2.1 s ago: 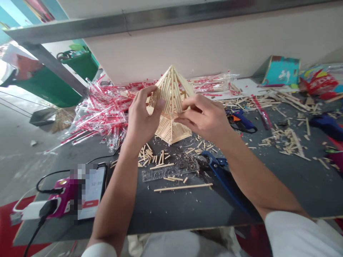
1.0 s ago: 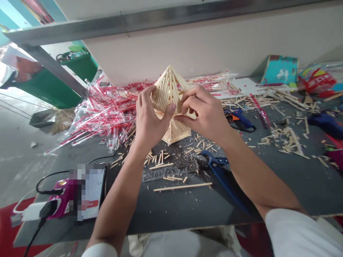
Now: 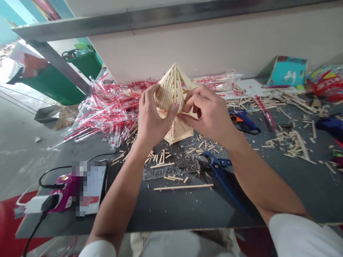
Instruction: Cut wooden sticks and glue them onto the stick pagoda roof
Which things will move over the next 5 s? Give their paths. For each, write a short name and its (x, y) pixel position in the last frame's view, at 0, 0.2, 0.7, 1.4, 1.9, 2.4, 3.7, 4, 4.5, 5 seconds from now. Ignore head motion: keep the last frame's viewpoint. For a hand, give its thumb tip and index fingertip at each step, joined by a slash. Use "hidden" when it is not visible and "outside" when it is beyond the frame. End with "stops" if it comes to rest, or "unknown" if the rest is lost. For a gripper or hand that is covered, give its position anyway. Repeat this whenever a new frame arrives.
wooden stick: (162, 166) (162, 166) (162, 166) (162, 166) (162, 166) (166, 167) (170, 123) (180, 112) (170, 116) (171, 116)
left hand: (173, 108)/(163, 87) (175, 107)/(163, 86) (174, 109)/(163, 85) (147, 120)/(149, 107) (133, 140)/(139, 131) (152, 147)/(155, 143) (172, 130)/(172, 136) (178, 125)/(176, 135) (181, 123)/(178, 134) (180, 122)/(179, 136)
right hand: (179, 115)/(187, 113) (189, 102)/(192, 100) (183, 96)/(190, 98) (207, 118)/(211, 119) (178, 173)/(178, 166) (181, 167)/(184, 169) unknown

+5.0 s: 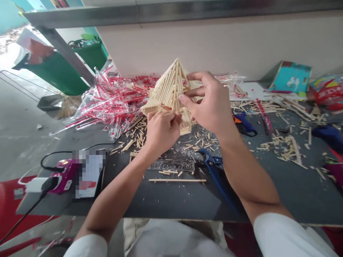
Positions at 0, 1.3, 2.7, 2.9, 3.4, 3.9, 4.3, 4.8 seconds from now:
wooden stick: (170, 111) hidden hidden hidden hidden hidden (183, 160) (185, 159)
left hand: (179, 117)/(177, 130) (182, 118)/(177, 120) (181, 142)/(177, 150) (175, 160)/(171, 167) (177, 161)/(174, 168) (179, 161)/(176, 170) (181, 162)/(180, 167) (182, 164)/(185, 167)
right hand: (182, 97)/(186, 80) (179, 102)/(185, 80) (201, 124)/(197, 114) (179, 158)/(176, 151) (176, 159)/(178, 159) (178, 159)/(180, 161) (184, 155)/(186, 155) (215, 186)/(226, 156)

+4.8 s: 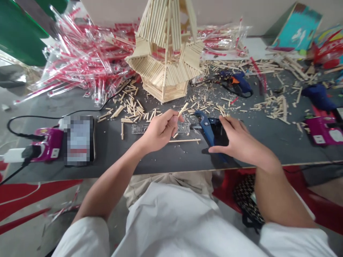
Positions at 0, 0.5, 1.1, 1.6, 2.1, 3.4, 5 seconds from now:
blue-handled cutters: (209, 131) (216, 126) (191, 126) (189, 126) (187, 126) (184, 125) (188, 140)
wooden stick: (182, 111) (181, 109) (179, 109) (178, 115) (177, 116) (176, 115) hidden
left hand: (178, 117)/(182, 123) (177, 117)/(182, 120) (175, 115)/(178, 120) (174, 119)/(174, 126) (170, 121)/(173, 124) (168, 123)/(171, 125) (138, 161)/(145, 172)
right hand: (209, 143)/(221, 116) (217, 136)/(218, 125) (198, 136)/(192, 130) (196, 137)/(189, 131) (193, 139)/(187, 132) (188, 136)/(191, 147) (199, 146)/(207, 161)

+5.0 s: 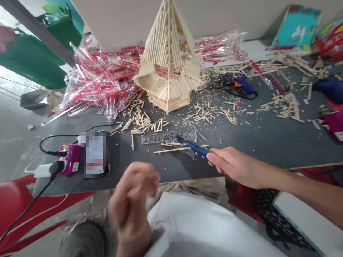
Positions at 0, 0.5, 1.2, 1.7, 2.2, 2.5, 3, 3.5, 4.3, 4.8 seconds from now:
blue-handled cutters: (197, 148) (234, 116) stops
wooden stick: hidden hidden (169, 124) (174, 113) (175, 115) hidden hidden hidden hidden hidden
short wooden stick piece: hidden hidden (195, 108) (180, 113) (180, 115) (177, 120) (178, 122) (178, 121) stops
right hand: (208, 153)/(218, 167) (234, 124)/(248, 121) (198, 105)/(195, 108) (180, 116)/(180, 110) (178, 121)/(178, 113) (176, 124)/(177, 117) (175, 128)/(179, 120) (176, 127)/(177, 119) (176, 124)/(179, 116) (178, 123)/(180, 115)

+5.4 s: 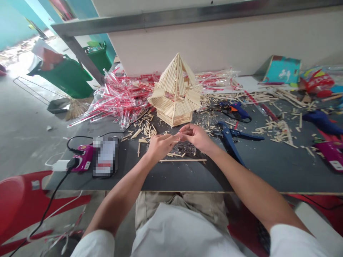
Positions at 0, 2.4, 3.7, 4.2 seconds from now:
blue hot glue gun with orange trigger: (237, 110) (262, 66) (205, 56) (202, 56)
left hand: (176, 139)/(180, 138) (154, 94)/(147, 92) (161, 97)/(155, 91) (162, 96)/(156, 92)
right hand: (178, 137)/(182, 132) (246, 86)/(264, 78) (205, 69)/(212, 43) (205, 66)/(209, 43)

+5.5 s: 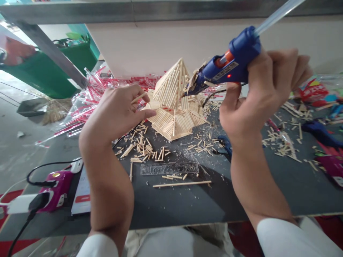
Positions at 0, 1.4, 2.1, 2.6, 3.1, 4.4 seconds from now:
blue hot glue gun with orange trigger: (229, 66) (221, 76) (221, 75) (241, 67) (243, 123) (252, 131)
wooden stick: (138, 99) (136, 100) (135, 101) (137, 101) (150, 100) (163, 102)
left hand: (152, 111)/(145, 105) (154, 115)/(138, 110) (151, 115)/(134, 112) (152, 116)/(141, 111) (162, 122)/(161, 110) (181, 111)/(180, 111)
right hand: (234, 82)/(239, 48) (226, 83)/(225, 58) (228, 83)/(223, 60) (241, 90)/(245, 61) (229, 111)/(242, 111) (179, 120)/(189, 109)

